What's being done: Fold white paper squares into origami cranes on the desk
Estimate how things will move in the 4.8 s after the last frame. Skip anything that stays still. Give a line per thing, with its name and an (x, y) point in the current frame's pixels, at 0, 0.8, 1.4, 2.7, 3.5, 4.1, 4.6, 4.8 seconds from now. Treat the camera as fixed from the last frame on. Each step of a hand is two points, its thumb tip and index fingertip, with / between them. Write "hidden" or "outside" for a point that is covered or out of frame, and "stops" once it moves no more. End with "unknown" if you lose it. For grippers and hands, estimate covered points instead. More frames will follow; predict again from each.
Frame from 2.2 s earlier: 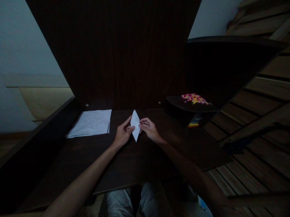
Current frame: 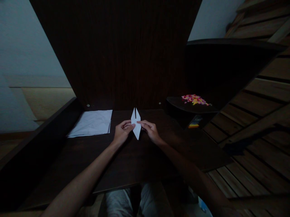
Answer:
left hand: (136, 125)/(134, 122) (136, 125)/(136, 128) (136, 125)/(136, 127) (133, 123)/(133, 126) (136, 127)/(136, 127) (138, 129)/(137, 132) (136, 127)/(134, 133) (136, 128)/(135, 133)
right hand: (141, 124)/(137, 123) (139, 126)/(139, 125) (139, 124)/(139, 127) (136, 128)/(138, 128) (137, 127)/(138, 130) (138, 127)/(141, 130) (139, 126)/(141, 129) (138, 127)/(137, 129)

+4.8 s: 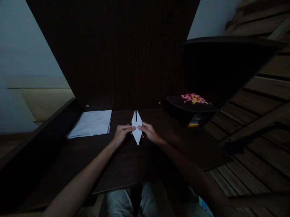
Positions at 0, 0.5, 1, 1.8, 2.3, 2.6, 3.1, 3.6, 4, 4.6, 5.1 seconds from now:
white origami paper crane: (137, 127) (140, 122) (141, 125) (136, 125) (138, 126) (137, 126) (136, 128) (137, 136) (136, 138) stops
left hand: (136, 128)/(134, 133) (139, 128)/(138, 131) (141, 133)/(138, 135) (135, 125)/(134, 127) (136, 127)/(135, 128) (136, 127)/(134, 128) (138, 129)/(138, 129) (139, 136)/(142, 134) (139, 138)/(141, 137) (142, 137)/(140, 138) (141, 136)/(139, 138)
right hand: (138, 127)/(137, 129) (140, 123)/(141, 127) (139, 125)/(139, 126) (138, 125)/(139, 130) (139, 126)/(141, 131) (139, 126)/(141, 129) (139, 126)/(141, 132) (142, 126)/(141, 126) (142, 128)/(140, 124) (141, 131)/(142, 127) (140, 131)/(141, 127)

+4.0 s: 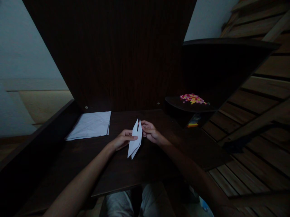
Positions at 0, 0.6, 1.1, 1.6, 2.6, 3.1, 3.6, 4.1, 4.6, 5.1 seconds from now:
left hand: (139, 139)/(141, 138) (141, 138)/(139, 139) (140, 137)/(138, 139) (140, 133)/(139, 135) (138, 128)/(137, 128) (138, 129)/(137, 130) (139, 130)/(138, 130) (138, 130)/(138, 129) (137, 128)/(136, 128) (138, 128)/(137, 129)

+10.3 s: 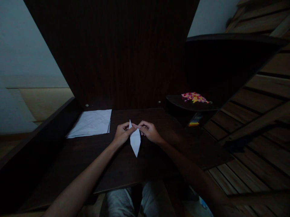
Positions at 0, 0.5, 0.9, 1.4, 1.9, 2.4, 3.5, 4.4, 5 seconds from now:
white origami paper crane: (135, 138) (135, 137) (134, 136) (133, 137) (134, 135) (137, 129) (136, 125) (138, 126) (140, 129)
left hand: (138, 127)/(137, 128) (138, 126)/(136, 127) (137, 125)/(135, 127) (134, 124)/(134, 127) (136, 124)/(134, 124) (136, 123)/(134, 121) (134, 123)/(133, 122) (137, 127)/(134, 120) (140, 130)/(136, 122)
right hand: (138, 127)/(139, 129) (138, 127)/(139, 128) (138, 126)/(140, 127) (138, 125)/(139, 127) (137, 129)/(138, 129) (137, 128)/(139, 128) (141, 121)/(139, 122) (140, 125)/(142, 122) (140, 125)/(141, 126)

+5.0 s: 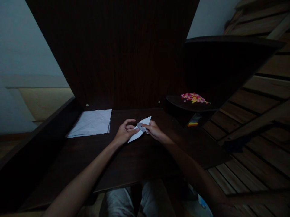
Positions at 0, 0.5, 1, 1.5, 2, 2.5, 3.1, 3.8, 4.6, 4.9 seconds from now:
left hand: (140, 130)/(136, 122) (140, 130)/(135, 123) (140, 130)/(140, 132) stops

